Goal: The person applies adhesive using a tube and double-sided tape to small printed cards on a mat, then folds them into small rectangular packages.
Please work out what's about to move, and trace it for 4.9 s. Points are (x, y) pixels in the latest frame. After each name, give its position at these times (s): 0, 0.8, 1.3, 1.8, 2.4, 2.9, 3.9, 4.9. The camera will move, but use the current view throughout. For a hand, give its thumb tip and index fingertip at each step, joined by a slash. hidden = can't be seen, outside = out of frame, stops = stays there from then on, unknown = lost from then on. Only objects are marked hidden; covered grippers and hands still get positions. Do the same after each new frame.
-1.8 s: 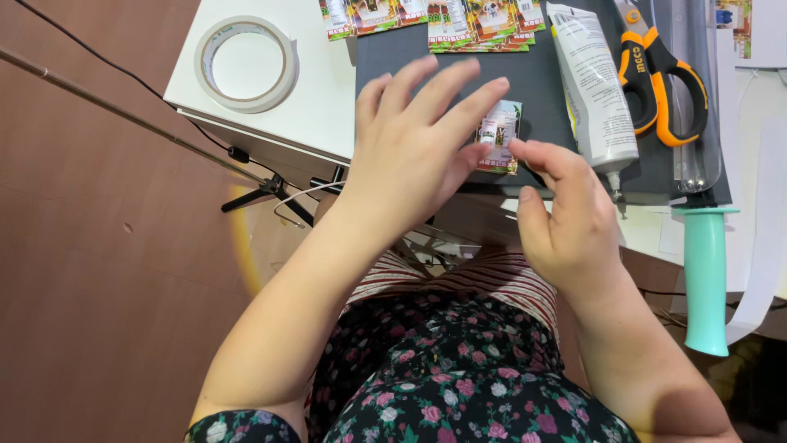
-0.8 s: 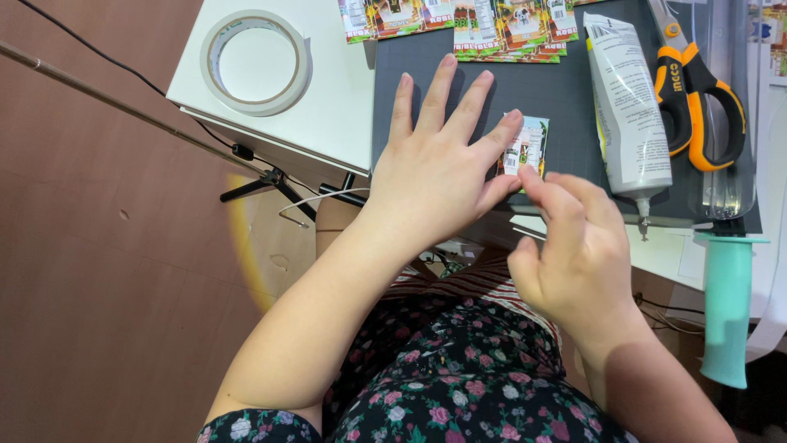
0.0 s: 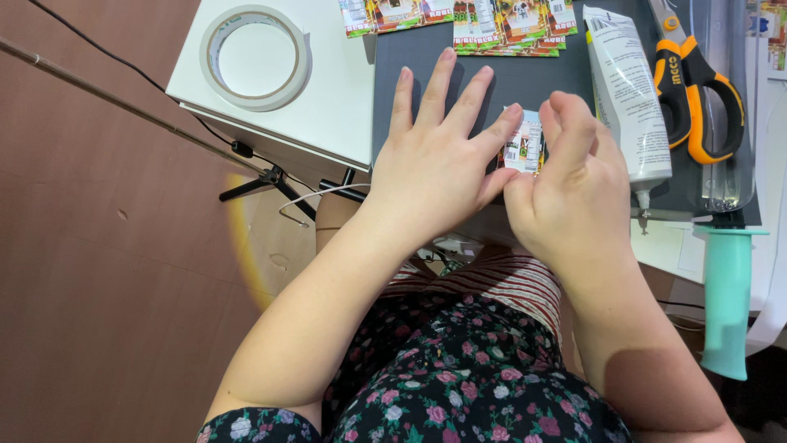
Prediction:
small folded printed paper packet: (523, 144) (523, 148) (578, 219) (567, 277) (586, 284) (592, 280) (548, 279) (536, 302)
left hand: (516, 174)/(516, 108) (534, 197)/(515, 111) (575, 283)/(582, 193) (540, 268)/(560, 266) (493, 242)/(500, 211) (538, 287)/(520, 295) (532, 267)/(532, 210) (536, 286)/(549, 231)
right hand: (530, 179)/(557, 105) (548, 267)/(570, 222) (585, 283)/(606, 240) (603, 272)/(601, 277) (629, 281)/(625, 282) (634, 279)/(629, 279) (540, 360)/(555, 322) (558, 288)/(580, 266)

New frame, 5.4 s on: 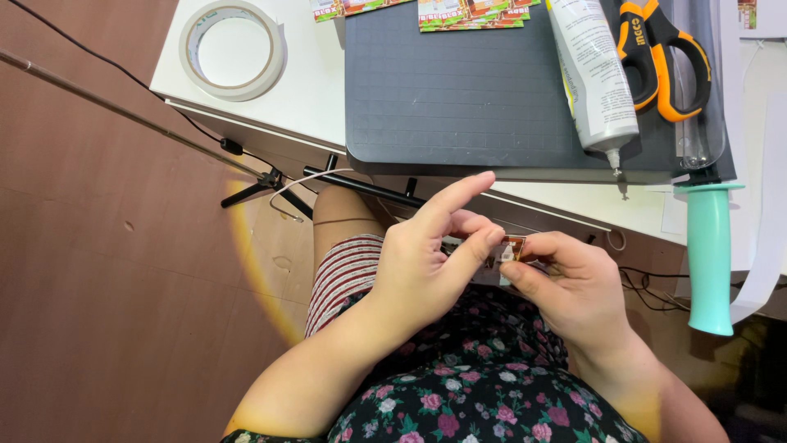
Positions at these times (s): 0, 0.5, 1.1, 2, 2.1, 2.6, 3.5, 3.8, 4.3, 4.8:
small folded printed paper packet: (509, 255) (527, 226) (541, 264) (528, 271) (529, 272) (522, 279) (527, 277) (542, 271) (582, 283) (578, 264)
left hand: (494, 234)/(487, 177) (510, 258)/(487, 188) (501, 254)/(514, 226) (504, 247)/(516, 248) (504, 247)/(515, 250) (501, 237)/(508, 244) (506, 249)/(526, 252) (508, 252)/(509, 259) (538, 270)/(541, 259) (537, 257)/(537, 242)
right hand: (507, 270)/(512, 253) (541, 240)/(536, 247) (530, 301)/(570, 214) (513, 305)/(540, 239) (513, 305)/(541, 240) (504, 310)/(530, 248) (509, 302)/(539, 249) (511, 296)/(544, 225) (527, 313)/(588, 223) (498, 302)/(492, 292)

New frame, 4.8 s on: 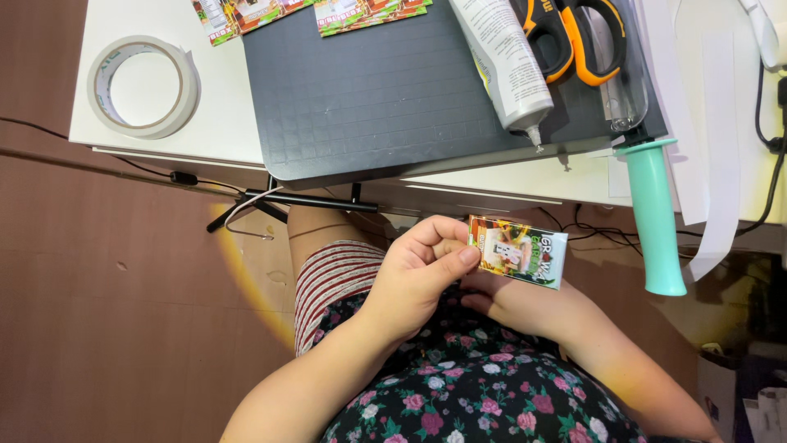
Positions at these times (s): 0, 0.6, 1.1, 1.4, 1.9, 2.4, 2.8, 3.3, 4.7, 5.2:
small folded printed paper packet: (518, 252) (543, 256) (554, 268) (550, 282) (524, 289) (520, 288) (514, 289) (521, 303) (578, 291) (528, 277)
left hand: (476, 251)/(477, 235) (506, 257)/(505, 247) (518, 274)/(518, 275) (512, 266)/(518, 267) (516, 253)/(525, 254) (510, 253)/(517, 256) (506, 254)/(515, 257) (504, 260)/(512, 262) (506, 292)/(517, 314) (520, 320)/(501, 219)
right hand: (456, 298)/(453, 288) (506, 314)/(521, 239) (518, 313)/(536, 244) (513, 319)/(532, 247) (491, 303)/(514, 247) (493, 321)/(519, 243) (485, 308)/(508, 249) (483, 319)/(506, 263) (573, 327)/(576, 252) (503, 310)/(536, 245)

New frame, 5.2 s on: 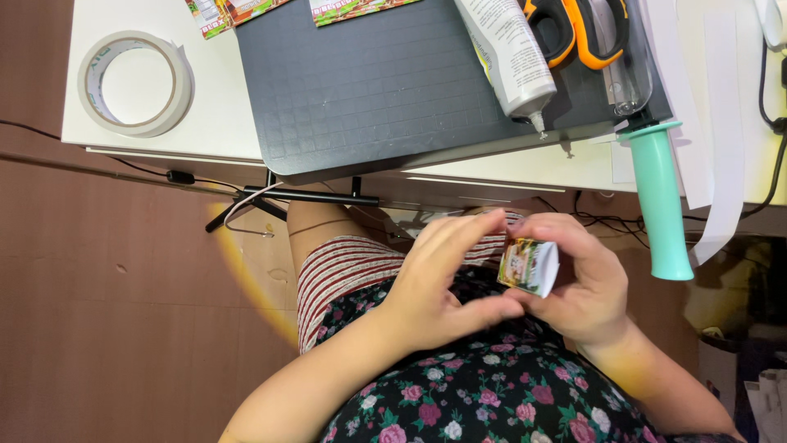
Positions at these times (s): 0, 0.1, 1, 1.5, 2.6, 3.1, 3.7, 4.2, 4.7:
small folded printed paper packet: (529, 266) (519, 274) (509, 285) (474, 251) (499, 289) (507, 293) (487, 251) (476, 256) (471, 259)
left hand: (523, 309)/(501, 208) (530, 323)/(515, 221) (517, 304)/(512, 259) (483, 282)/(466, 215) (501, 331)/(506, 256) (513, 330)/(518, 262) (489, 281)/(472, 196) (483, 260)/(465, 196) (462, 243)/(449, 188)
right hand: (504, 299)/(536, 234) (497, 307)/(521, 240) (488, 312)/(508, 236) (518, 262)/(497, 222) (500, 291)/(498, 252) (510, 299)/(505, 259) (498, 264)/(506, 253) (497, 278)/(493, 250) (487, 275)/(488, 224)

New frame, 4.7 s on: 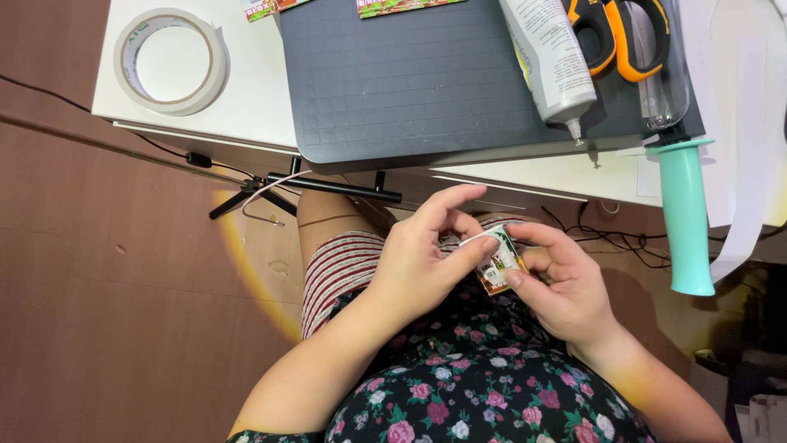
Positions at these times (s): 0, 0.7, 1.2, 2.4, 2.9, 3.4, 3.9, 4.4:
small folded printed paper packet: (496, 260) (496, 255) (471, 235) (495, 278) (462, 224) (480, 228) (479, 250) (492, 218)
left hand: (490, 242)/(482, 187) (473, 231)/(456, 169) (442, 209)/(419, 151) (491, 254)/(495, 211) (427, 201)/(413, 159) (500, 261)/(463, 179) (470, 228)/(436, 158) (468, 236)/(444, 157)
right hand: (508, 277)/(512, 227) (499, 269)/(509, 219) (538, 246)/(518, 248) (499, 260)/(496, 273) (512, 266)/(497, 298) (507, 257)/(517, 213) (497, 280)/(507, 226) (511, 255)/(524, 208)

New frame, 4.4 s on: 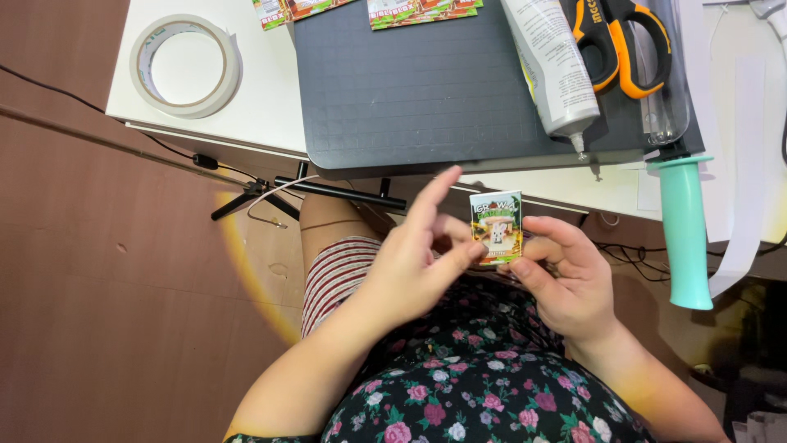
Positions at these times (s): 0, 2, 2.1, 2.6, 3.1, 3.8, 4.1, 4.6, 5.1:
colorful printed paper wrapper card: (424, 9) outside outside (504, 113) (520, 217) (515, 278) (513, 277) (504, 264) (493, 261)
left hand: (474, 244)/(452, 167) outside outside (473, 146)/(476, 111) (510, 270)/(514, 251) (461, 241)/(462, 228) (439, 251)/(474, 220) (500, 275)/(504, 243) (499, 274)/(501, 248)
right hand: (515, 264)/(528, 219) (498, 270)/(492, 247) (499, 270)/(493, 248) (524, 270)/(516, 237) (546, 237)/(566, 204) (552, 285)/(556, 281) (539, 290)/(542, 292) (535, 294)/(546, 234) (518, 271)/(530, 239)

